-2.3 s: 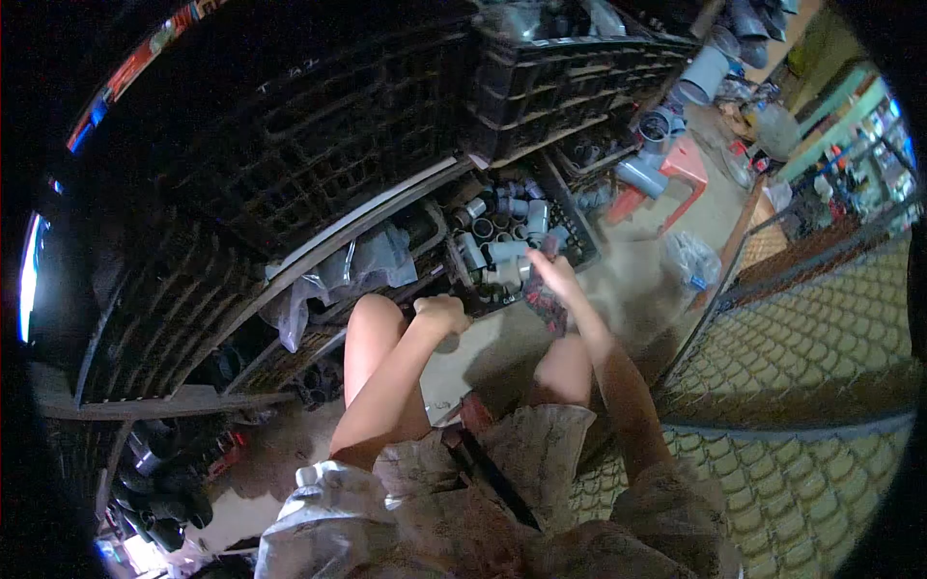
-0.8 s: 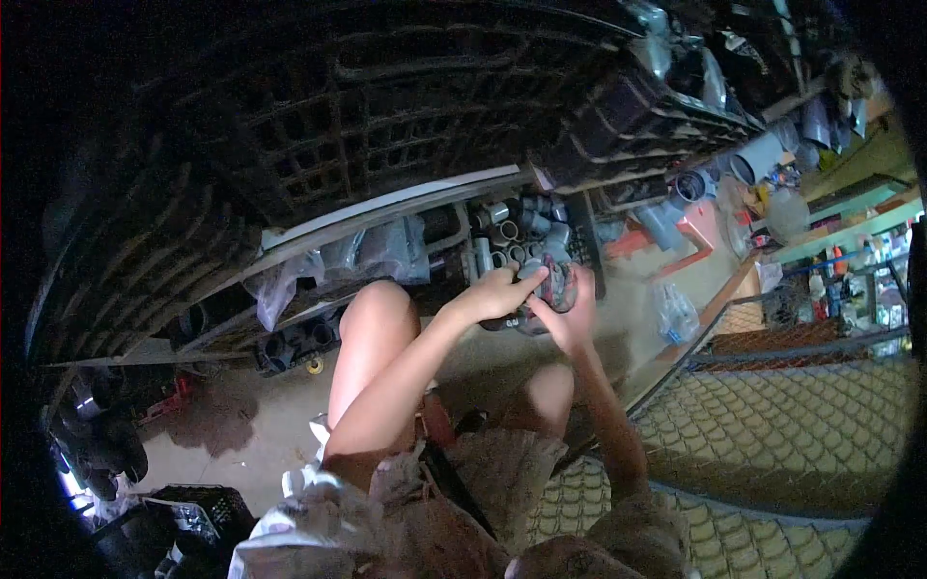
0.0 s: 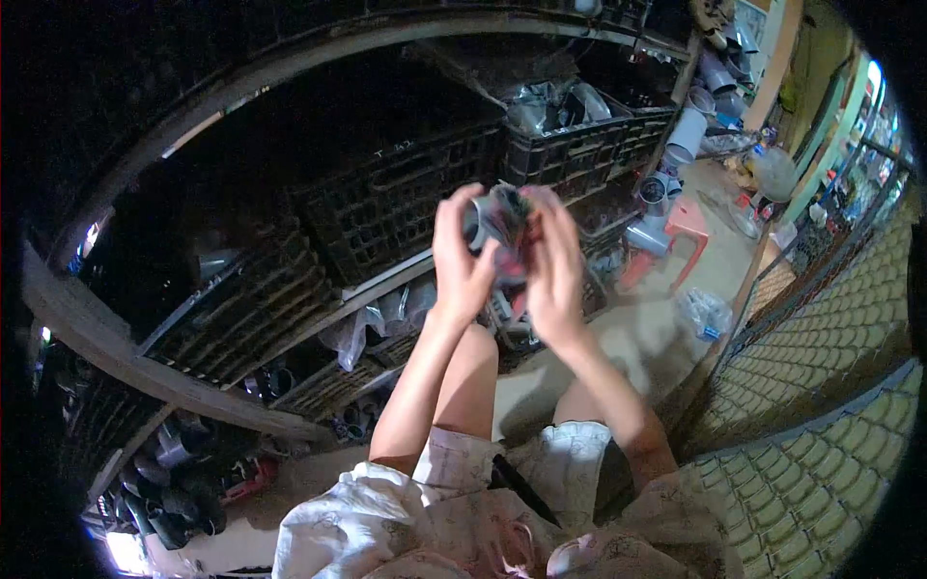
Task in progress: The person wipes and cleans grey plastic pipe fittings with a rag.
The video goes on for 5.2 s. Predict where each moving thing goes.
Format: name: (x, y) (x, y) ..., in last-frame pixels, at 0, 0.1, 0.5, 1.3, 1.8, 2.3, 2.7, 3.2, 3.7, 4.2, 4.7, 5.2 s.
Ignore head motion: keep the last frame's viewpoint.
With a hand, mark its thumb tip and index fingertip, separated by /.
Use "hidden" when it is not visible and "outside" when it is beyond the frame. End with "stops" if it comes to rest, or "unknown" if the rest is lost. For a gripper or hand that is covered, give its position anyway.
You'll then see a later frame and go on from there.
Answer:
red and grey patterned rag: (510, 239) (507, 228) (532, 153) (565, 200) (559, 268) (555, 196) (576, 180) (589, 204) (574, 203) (558, 219) (554, 250) (555, 224)
grey plastic pipe reducer: (482, 221) (488, 209) (498, 147) (533, 204) (554, 175) (533, 178) (555, 209) (566, 197) (544, 205) (538, 209) (551, 205) (528, 179)
left hand: (505, 230)/(476, 188) (512, 219)/(487, 175) (520, 140)/(505, 119) (572, 175)/(536, 174) (575, 243)/(530, 118) (514, 224)/(535, 135) (551, 247)/(575, 148) (556, 230)/(574, 140) (544, 235)/(538, 145) (542, 244)/(547, 162) (552, 259)/(562, 150) (548, 230)/(514, 145)
right hand: (536, 238)/(539, 195) (534, 222)/(534, 183) (544, 137)/(527, 132) (581, 168)/(545, 165) (590, 165)/(541, 164) (591, 166)/(547, 164) (602, 158)/(549, 167) (610, 193)/(568, 197) (567, 213)/(549, 200) (563, 209)/(532, 215) (589, 169)/(543, 200) (580, 193)/(535, 201)

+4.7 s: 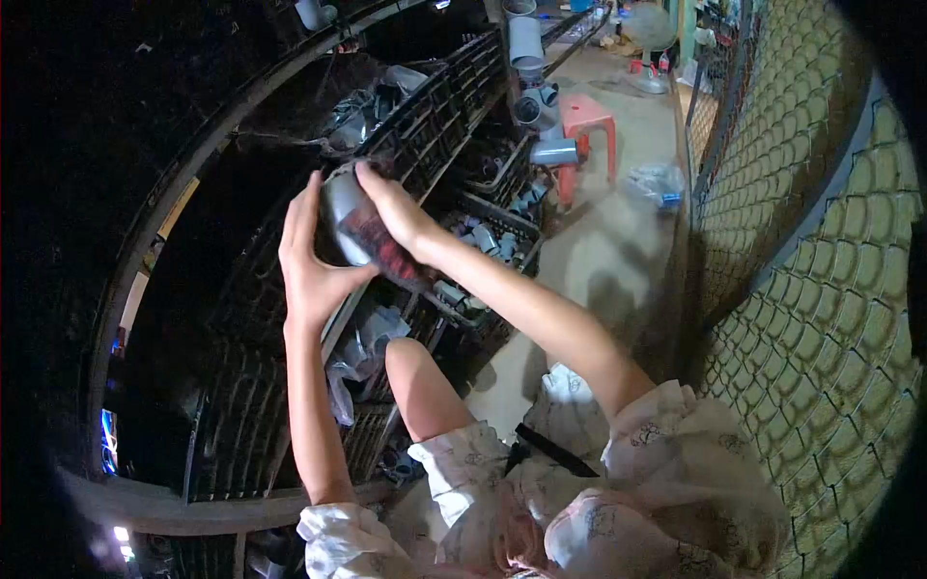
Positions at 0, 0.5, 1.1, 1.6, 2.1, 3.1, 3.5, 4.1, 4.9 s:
red and grey patterned rag: (382, 243) (371, 222) (399, 245) (387, 196) (372, 146) (396, 227) (394, 210) (396, 199) (396, 229)
grey plastic pipe reducer: (348, 214) (328, 204) (362, 209) (336, 187) (355, 206) (337, 205) (327, 209) (353, 227) (345, 223)
left hand: (376, 254)/(317, 172) (360, 234)/(310, 184) (374, 245)/(334, 173) (374, 216)/(311, 169) (390, 236)/(320, 181) (372, 234)/(298, 185) (362, 231)/(291, 193) (370, 250)/(306, 203) (345, 256)/(307, 198)
right hand: (365, 159)/(349, 212) (364, 186)/(353, 213) (382, 178)/(362, 198) (384, 168)/(367, 184) (376, 137)/(356, 162) (389, 179)/(369, 184) (382, 185)/(371, 189) (375, 177)/(363, 187) (389, 204)/(370, 200)

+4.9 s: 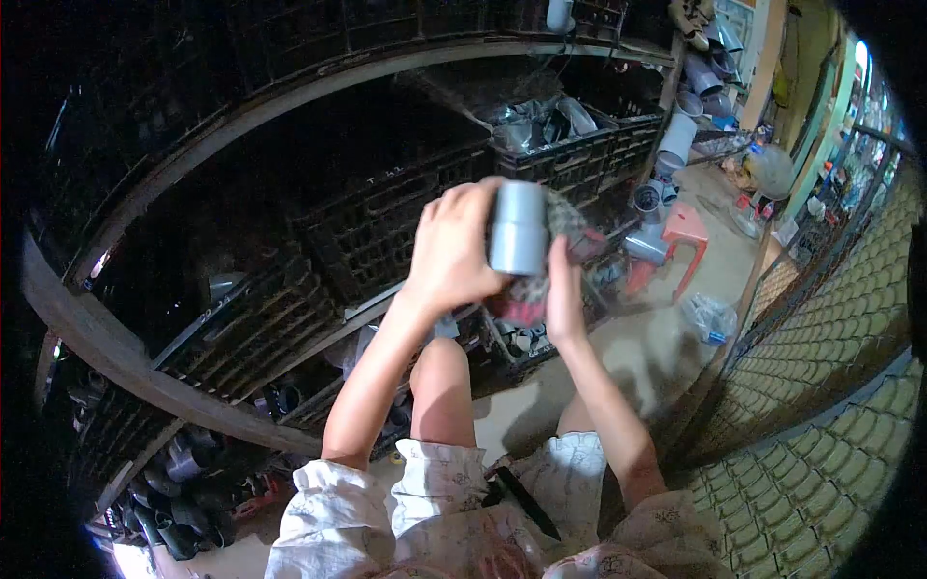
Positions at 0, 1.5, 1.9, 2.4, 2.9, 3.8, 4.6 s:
red and grey patterned rag: (550, 258) (553, 287) (575, 261) (580, 231) (562, 229) (554, 239) (545, 249)
grey plastic pipe reducer: (519, 227) (521, 226) (546, 266) (531, 219) (518, 195) (509, 244) (509, 260)
left hand: (497, 254)/(499, 182) (541, 263)/(503, 179) (550, 318)/(526, 227) (530, 252)/(512, 211) (516, 217)/(499, 186) (507, 237)/(502, 220) (495, 249)/(499, 239)
right hand: (563, 235)/(538, 217) (568, 295)/(543, 259) (582, 246)/(558, 237) (549, 237)/(547, 222) (548, 229)/(519, 236) (525, 257)/(529, 243) (503, 285)/(521, 260)

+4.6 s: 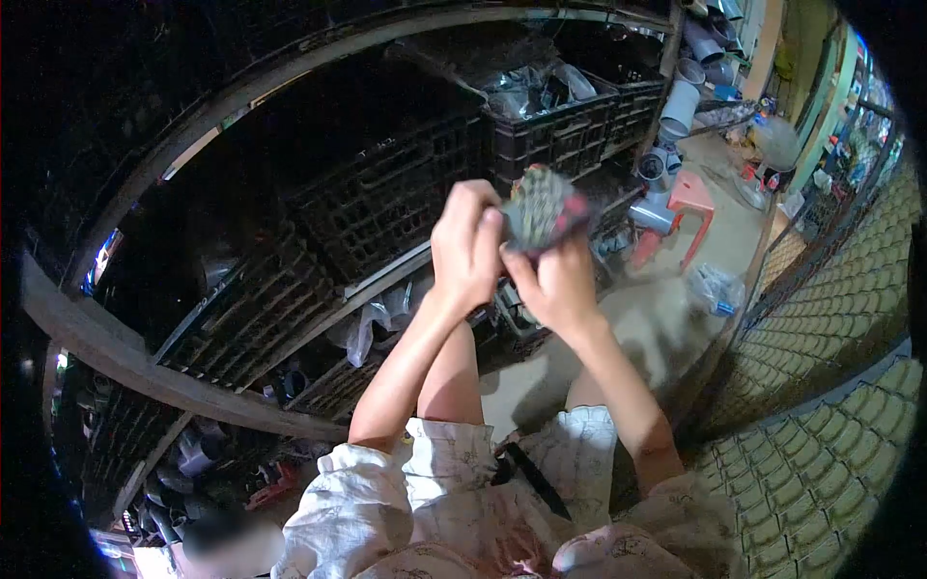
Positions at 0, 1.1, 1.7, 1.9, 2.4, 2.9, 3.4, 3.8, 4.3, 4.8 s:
red and grey patterned rag: (545, 211) (560, 282) (498, 187) (550, 313) (492, 143) (530, 283) (484, 241) (515, 285) (524, 207) (542, 289)
grey plastic pipe reducer: (507, 224) (544, 237) (527, 229) (531, 276) (483, 212) (518, 216) (512, 229) (507, 238) (494, 187) (504, 226)
left hand: (491, 213)/(495, 203) (527, 218)/(535, 208) (510, 202)/(504, 210) (543, 270)/(534, 260) (468, 160)/(491, 173) (510, 225)/(515, 202) (470, 211)/(479, 200) (516, 236)/(523, 227) (490, 181)/(500, 189) (509, 229)/(498, 218)
right hand: (501, 251)/(520, 225) (553, 181)/(532, 207) (547, 191)/(531, 207) (536, 221)/(515, 233) (511, 209)/(519, 180) (533, 180)/(512, 196) (517, 235)/(525, 220) (512, 204)/(489, 224) (542, 211)/(551, 193) (547, 200)/(543, 235)

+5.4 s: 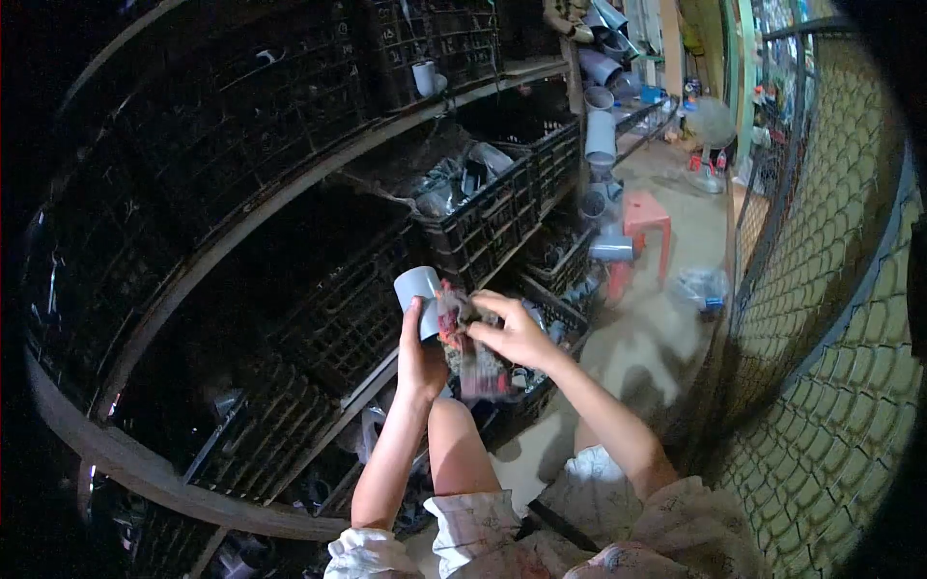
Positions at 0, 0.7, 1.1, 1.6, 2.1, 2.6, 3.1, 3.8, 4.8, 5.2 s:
red and grey patterned rag: (471, 343) (461, 339) (497, 360) (510, 359) (515, 356) (472, 346) (503, 372) (466, 365) (504, 354) (507, 349)
grey plastic pipe reducer: (420, 301) (443, 339) (424, 349) (442, 336) (461, 330) (459, 357) (446, 326) (455, 333) (470, 331) (489, 340)
left hand: (413, 300)/(438, 289) (454, 347)/(437, 310) (444, 361)/(431, 327) (409, 315)/(411, 304) (446, 334)/(432, 330) (469, 359)/(450, 342) (391, 322)/(419, 323) (471, 347)/(450, 328) (447, 346)/(443, 338) (493, 372)/(479, 353)
right hand: (471, 324)/(460, 299) (454, 323)/(449, 300) (445, 299)/(442, 320) (481, 297)/(427, 359) (526, 294)/(486, 294) (464, 310)/(472, 277) (508, 332)/(493, 317) (466, 316)/(463, 301) (481, 339)/(497, 300) (503, 328)/(500, 329)

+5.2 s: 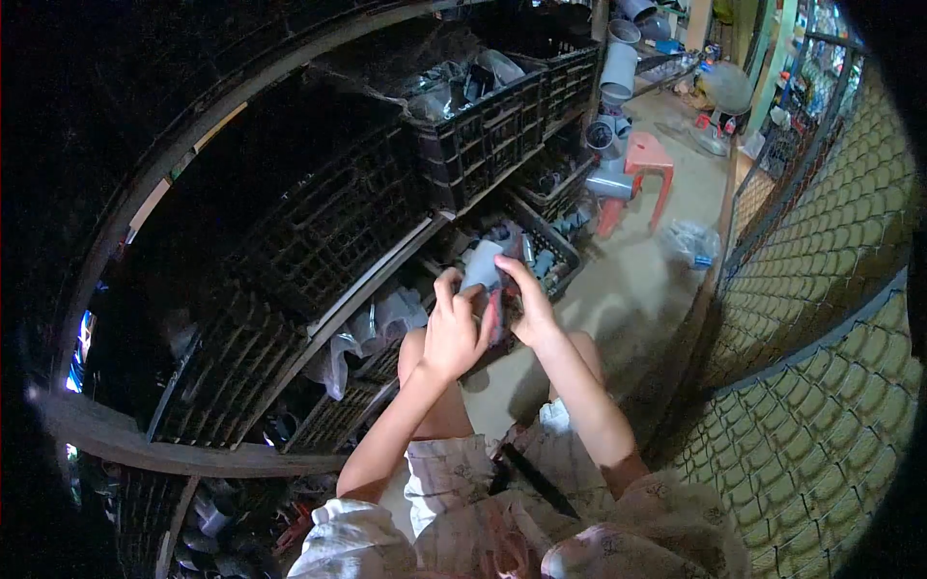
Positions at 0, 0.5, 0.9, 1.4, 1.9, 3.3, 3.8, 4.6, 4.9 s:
red and grey patterned rag: (503, 282) (550, 320) (521, 290) (519, 291) (514, 285) (493, 307) (499, 288) (528, 290) (491, 306)
grey plastic pipe reducer: (482, 269) (534, 312) (506, 293) (506, 276) (498, 282) (498, 282) hidden hidden hidden
small off-white pipe fitting: hidden hidden hidden hidden hidden (480, 294) (476, 283) (460, 288) (477, 312)
left hand: (485, 309)/(471, 284) (344, 475)/(209, 418) (318, 340)/(239, 306) (330, 282)/(280, 258) (320, 325)/(291, 308) (350, 399)/(351, 393) (365, 389)/(365, 385) (474, 303)/(469, 292) (503, 332)/(474, 315)
right hand: (502, 258)/(496, 257) (555, 287)/(541, 290) (521, 265)/(516, 271) (511, 274)/(524, 269) (513, 286)/(515, 272) (481, 291)/(485, 288) (491, 276)/(498, 274) (555, 257)/(554, 240) (491, 295)/(485, 269)

